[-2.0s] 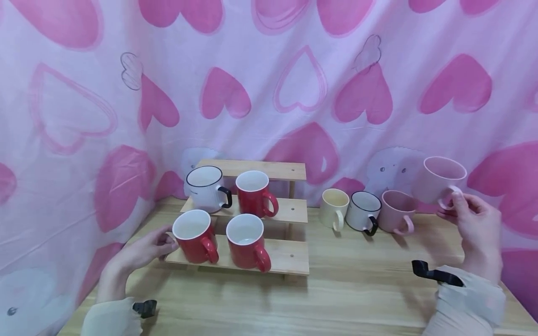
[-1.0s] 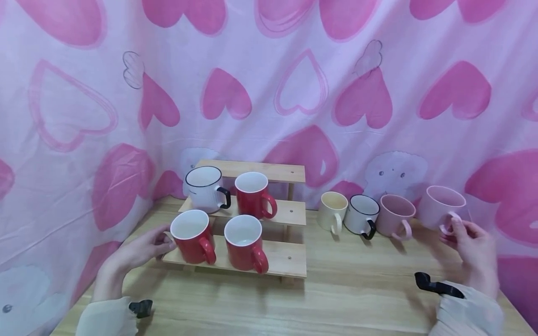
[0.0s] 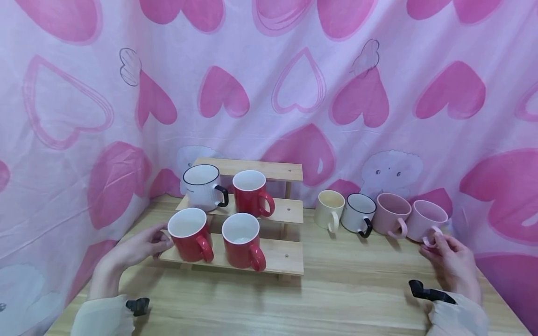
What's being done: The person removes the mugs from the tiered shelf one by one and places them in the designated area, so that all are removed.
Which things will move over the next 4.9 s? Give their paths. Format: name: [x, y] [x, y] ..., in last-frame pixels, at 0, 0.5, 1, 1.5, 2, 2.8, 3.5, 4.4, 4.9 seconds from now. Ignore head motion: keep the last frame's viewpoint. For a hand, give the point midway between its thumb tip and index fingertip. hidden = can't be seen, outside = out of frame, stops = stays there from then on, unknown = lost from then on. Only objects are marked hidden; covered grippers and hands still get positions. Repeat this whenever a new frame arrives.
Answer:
right hand: [436, 238] [433, 237] [432, 236] [449, 226] [451, 203] [343, 187] [285, 198] [264, 205] [263, 207]

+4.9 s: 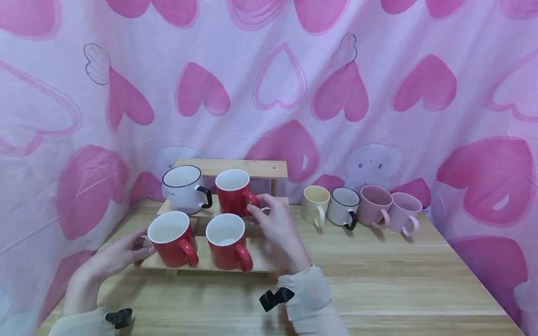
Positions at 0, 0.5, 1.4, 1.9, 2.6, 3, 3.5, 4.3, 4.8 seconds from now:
red mug with white interior: [234, 191] [245, 191] [284, 178] [320, 182] [376, 200] [401, 210] [420, 226] [421, 242] [420, 241]
right hand: [248, 206] [255, 203] [297, 193] [335, 196] [392, 217] [417, 231] [436, 248] [438, 261] [436, 265]

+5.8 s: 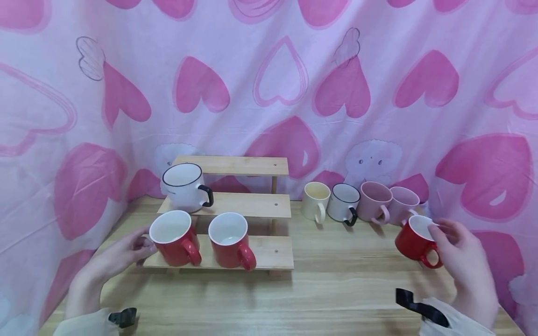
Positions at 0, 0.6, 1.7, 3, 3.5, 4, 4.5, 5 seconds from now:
white mug with black rim and handle: [185, 188] [185, 188] [185, 188] [185, 187] [196, 184] [222, 174] [265, 181] [324, 200]
right hand: [436, 224] [335, 191] [234, 196] [204, 199] [216, 191] [240, 185] [285, 198] [344, 224]

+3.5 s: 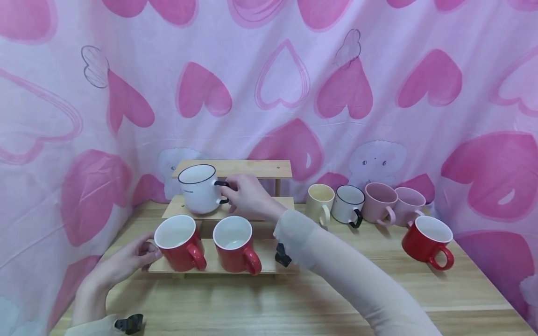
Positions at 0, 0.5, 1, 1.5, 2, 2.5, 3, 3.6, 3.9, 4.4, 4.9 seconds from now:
white mug with black rim and handle: [199, 189] [225, 178] [269, 184] [329, 202] [377, 216] [397, 227] [395, 234] [391, 237] stops
right hand: [220, 194] [244, 188] [289, 201] [350, 227] [399, 243] [418, 249] [412, 255] [407, 263] [410, 262] [371, 237] [305, 230]

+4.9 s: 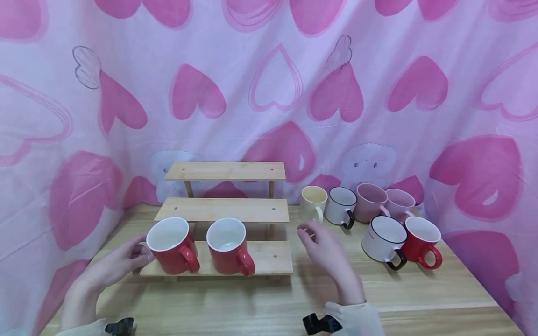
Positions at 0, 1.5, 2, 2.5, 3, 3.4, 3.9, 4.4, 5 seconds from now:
red mug with white interior: [229, 245] [228, 245] [226, 246] [223, 246] [258, 230] [303, 222] [340, 225] [349, 232] [353, 237]
right hand: [299, 232] [243, 277] [244, 274] [246, 269] [279, 256] [321, 249] [352, 250] [360, 255] [360, 257]

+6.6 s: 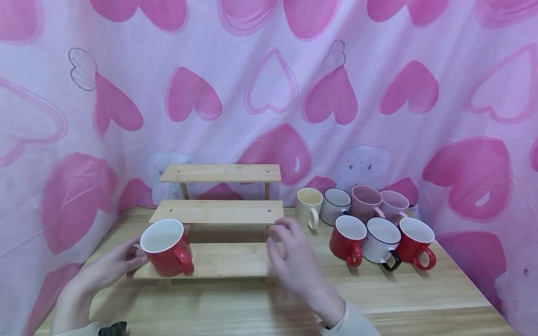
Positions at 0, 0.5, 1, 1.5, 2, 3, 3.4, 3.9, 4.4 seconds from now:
red mug with white interior: [166, 247] [166, 247] [166, 247] [166, 248] [170, 248] [271, 219] [298, 217] [314, 216] [317, 226]
right hand: [268, 239] [207, 254] [170, 267] [175, 265] [177, 269] [278, 246] [307, 240] [320, 236] [322, 241]

